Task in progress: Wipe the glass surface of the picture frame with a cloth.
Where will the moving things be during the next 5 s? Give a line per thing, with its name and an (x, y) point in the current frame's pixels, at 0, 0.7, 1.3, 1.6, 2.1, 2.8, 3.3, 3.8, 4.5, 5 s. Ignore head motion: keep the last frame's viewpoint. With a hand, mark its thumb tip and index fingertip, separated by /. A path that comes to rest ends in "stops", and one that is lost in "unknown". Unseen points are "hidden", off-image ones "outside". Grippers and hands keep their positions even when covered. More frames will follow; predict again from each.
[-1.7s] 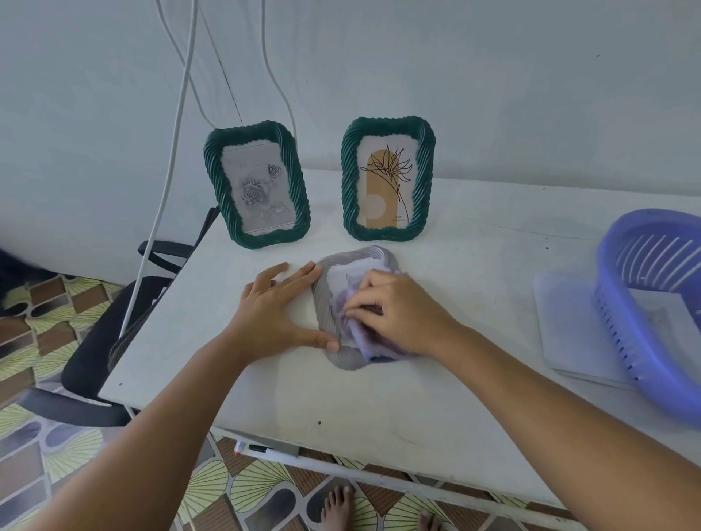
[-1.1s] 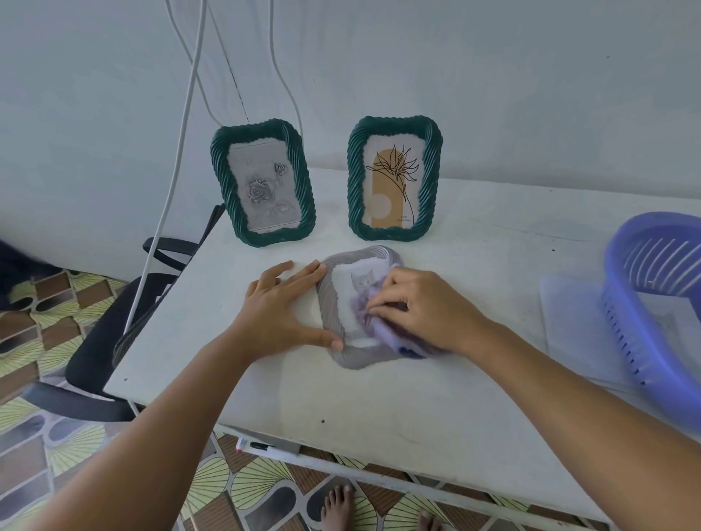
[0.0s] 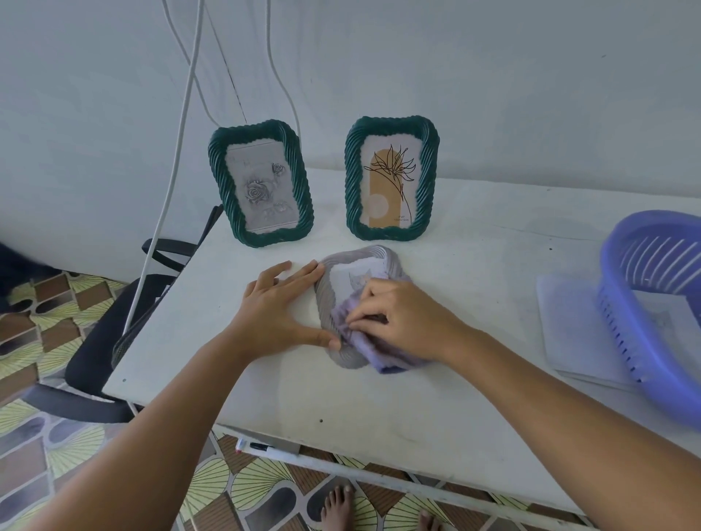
purple cloth: (370, 339) (390, 311) (400, 338) (387, 325) (417, 348) (395, 320) (405, 340) (390, 296) (394, 291) (335, 279)
gray picture frame with cat drawing: (360, 305) (365, 306) (363, 306) (362, 306) (364, 306) (363, 306) (363, 306) (367, 307) (376, 307) (376, 307)
left hand: (341, 344)/(326, 260) (342, 345)/(326, 261) (343, 346)/(327, 261) (341, 347)/(326, 261) (343, 346)/(326, 261) (343, 346)/(327, 261) (343, 346)/(326, 261) (342, 346)/(327, 262) (385, 279)/(346, 306) (299, 265)/(298, 260)
right hand: (353, 323)/(349, 330) (378, 289)/(372, 295) (384, 326)/(381, 331) (372, 304)/(366, 310) (390, 322)/(388, 327) (385, 292)/(381, 300) (387, 314)/(384, 321) (383, 269)/(378, 270) (405, 289)/(404, 269) (405, 260)/(400, 249)

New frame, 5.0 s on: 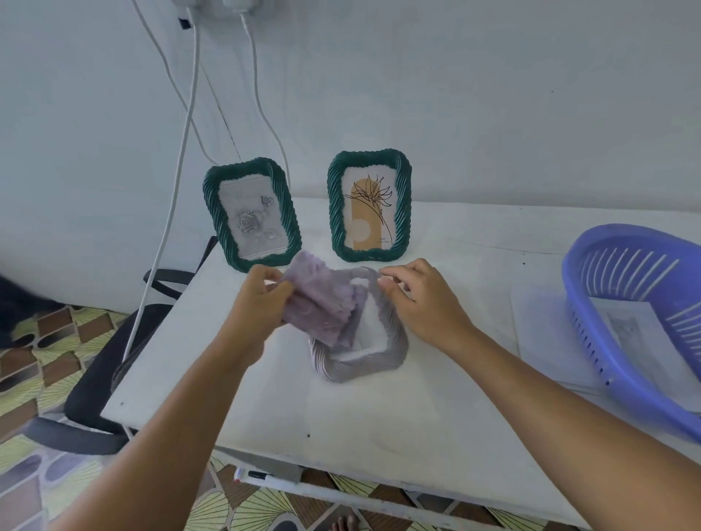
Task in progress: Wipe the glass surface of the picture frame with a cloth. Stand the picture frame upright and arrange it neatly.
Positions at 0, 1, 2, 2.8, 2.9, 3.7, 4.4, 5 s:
purple cloth: (323, 300) (212, 329) (227, 324) stops
gray picture frame with cat drawing: (359, 324) (354, 323) (370, 293) (401, 271) (404, 265) (474, 208) (486, 194) (484, 209)
left hand: (287, 287)/(286, 283) (287, 298)/(283, 298) (333, 278)/(308, 257) (368, 261)/(355, 210) (374, 256)/(360, 203) (438, 216)/(443, 153) (451, 204)/(456, 143) (445, 214)/(447, 155)
right hand: (385, 278)/(382, 269) (376, 293)/(381, 294) (400, 274)/(403, 238) (428, 272)/(451, 210) (434, 266)/(458, 202) (505, 215)/(525, 160) (505, 210)/(556, 130) (501, 225)/(541, 147)

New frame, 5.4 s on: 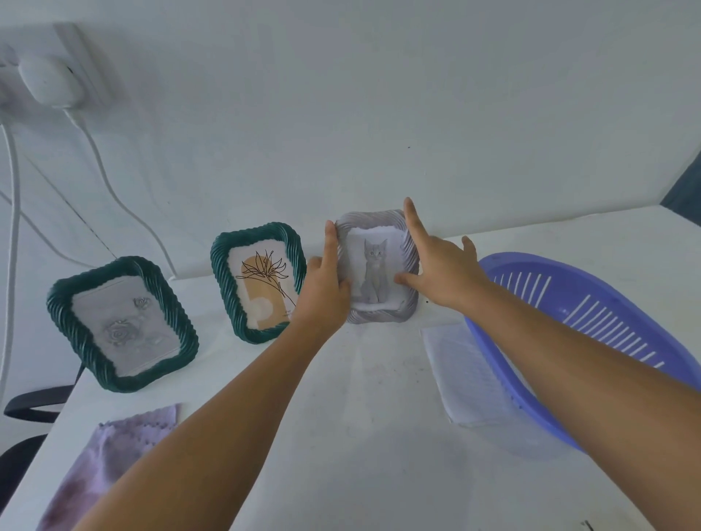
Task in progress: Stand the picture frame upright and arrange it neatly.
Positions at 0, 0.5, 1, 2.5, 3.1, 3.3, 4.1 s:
stack of paper prints: (468, 372) (468, 372) (473, 376) (436, 337) (467, 305) (472, 321) (562, 339)
left hand: (344, 276)/(324, 219) (420, 336)/(407, 330) (466, 364)/(445, 355) (425, 335)/(419, 324) (470, 340)/(465, 313) (433, 295)/(419, 284) (482, 303)/(472, 318)
right hand: (395, 274)/(414, 197) (445, 291)/(481, 234) (463, 323)/(483, 285) (470, 303)/(490, 274) (487, 292)/(463, 265) (484, 300)/(467, 285) (565, 321)/(549, 312)

